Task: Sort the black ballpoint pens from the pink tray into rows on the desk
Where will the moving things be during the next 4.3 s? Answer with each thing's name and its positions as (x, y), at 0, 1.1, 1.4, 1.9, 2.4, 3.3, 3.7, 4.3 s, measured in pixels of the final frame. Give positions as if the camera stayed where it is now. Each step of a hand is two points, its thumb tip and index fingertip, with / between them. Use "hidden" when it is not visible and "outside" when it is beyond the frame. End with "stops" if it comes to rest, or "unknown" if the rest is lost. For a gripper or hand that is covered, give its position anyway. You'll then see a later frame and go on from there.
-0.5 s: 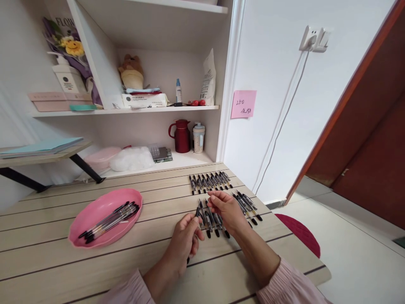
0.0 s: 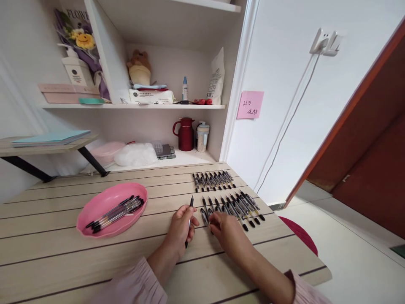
black ballpoint pen: (189, 221) (189, 223) (189, 221) (197, 217) stops
right hand: (213, 226)/(209, 228) (216, 230)/(214, 229) (226, 242)/(226, 246) (228, 248)/(227, 253) stops

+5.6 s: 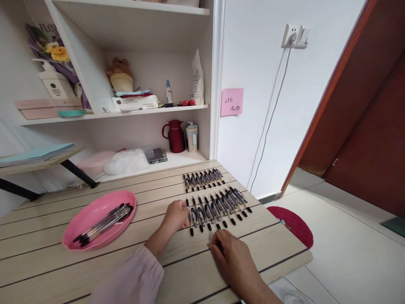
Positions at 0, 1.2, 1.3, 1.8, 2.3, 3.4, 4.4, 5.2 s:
black ballpoint pen: hidden hidden hidden hidden (106, 209) (190, 229) (168, 212) (165, 214)
clear and black pen cap: hidden hidden hidden hidden hidden (197, 200) (182, 172) (177, 185)
left hand: (188, 209)/(187, 207) (182, 209)/(181, 206) (174, 207)/(174, 203) (111, 208)/(113, 208) (111, 211)/(109, 214) (194, 224)/(199, 219) (169, 202)/(171, 199) (166, 202)/(169, 199)
right hand: (217, 245)/(215, 250) (216, 244)/(215, 249) (217, 245)/(215, 250) (214, 246)/(216, 252) (214, 246)/(215, 252) (200, 190)/(194, 197) (183, 177)/(184, 174) (175, 180)/(178, 177)

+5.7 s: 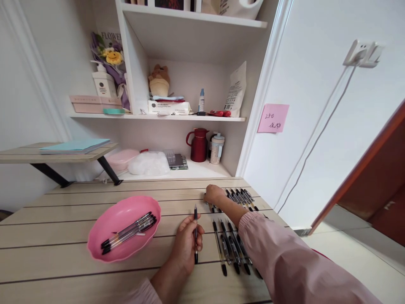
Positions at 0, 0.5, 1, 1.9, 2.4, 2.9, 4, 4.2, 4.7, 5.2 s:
black ballpoint pen: (196, 235) (196, 236) (204, 249) (205, 247) (205, 247) (205, 248) (198, 244) (197, 244) stops
left hand: (198, 221)/(199, 216) (199, 221)/(200, 220) (210, 227)/(208, 232) (208, 227)/(208, 231) (209, 227)/(208, 230) (209, 228)/(210, 230) (200, 222)/(201, 214) stops
right hand: (204, 198)/(207, 193) (201, 193)/(201, 203) (204, 209)/(208, 218) (207, 208)/(207, 218) (206, 210)/(207, 218) (212, 204)/(210, 207) (214, 198)/(217, 197) (214, 204)/(213, 205) (210, 205)/(208, 204) (213, 204)/(212, 204)

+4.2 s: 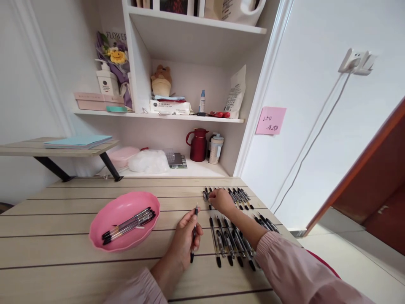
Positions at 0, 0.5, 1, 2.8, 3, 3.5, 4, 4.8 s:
black ballpoint pen: (194, 235) (194, 234) (193, 234) hidden (203, 198) stops
right hand: (211, 201)/(210, 202) (207, 202)/(206, 201) (211, 201)/(209, 201) (211, 272)/(205, 268) (211, 271)/(205, 266) (210, 271)/(205, 267) (210, 272)/(205, 268) (210, 273)/(207, 273)

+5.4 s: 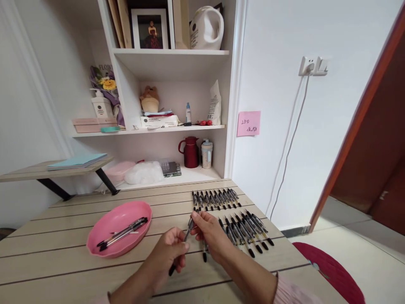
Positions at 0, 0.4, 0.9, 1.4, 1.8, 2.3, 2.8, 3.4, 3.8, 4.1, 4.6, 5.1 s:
black ballpoint pen: (182, 246) (190, 246) (191, 245) (182, 246) (175, 239) (175, 238) (175, 237) (175, 236) (176, 243) stops
clear and black pen cap: (190, 225) (198, 222) (199, 218) (202, 201) (191, 196) (190, 201) hidden hidden (191, 200) stops
left hand: (190, 242)/(185, 240) (199, 237)/(199, 240) (198, 240)/(202, 238) (186, 231)/(191, 230) (179, 225)/(184, 223) (179, 224)/(183, 223) (179, 224)/(183, 223) (180, 224)/(182, 224) (185, 229)/(183, 232) (184, 228)/(184, 232) stops
right hand: (194, 214)/(195, 224) (193, 218)/(199, 231) (196, 214)/(197, 222) (198, 200)/(197, 202) (187, 195)/(189, 193) (185, 196)/(188, 193) unknown

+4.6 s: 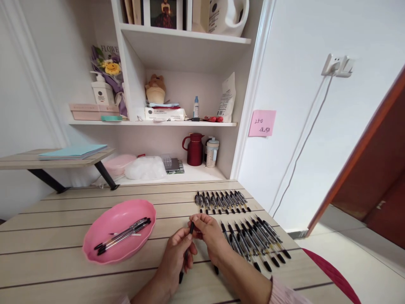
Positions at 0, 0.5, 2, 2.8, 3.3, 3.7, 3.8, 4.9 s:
black ballpoint pen: (187, 253) (187, 253) (184, 251) (183, 228) (190, 204) (193, 205) (194, 205) (197, 202)
left hand: (195, 234)/(196, 238) (196, 235)/(196, 237) (190, 233)/(193, 233) (189, 214)/(190, 219) (192, 197)/(189, 195) unknown
right hand: (192, 216)/(194, 224) (192, 216)/(194, 224) (199, 207)/(199, 207) (199, 273)/(197, 277) (197, 295)/(191, 289) (197, 294)/(192, 286) (196, 293)/(191, 286) (196, 297)/(191, 289)

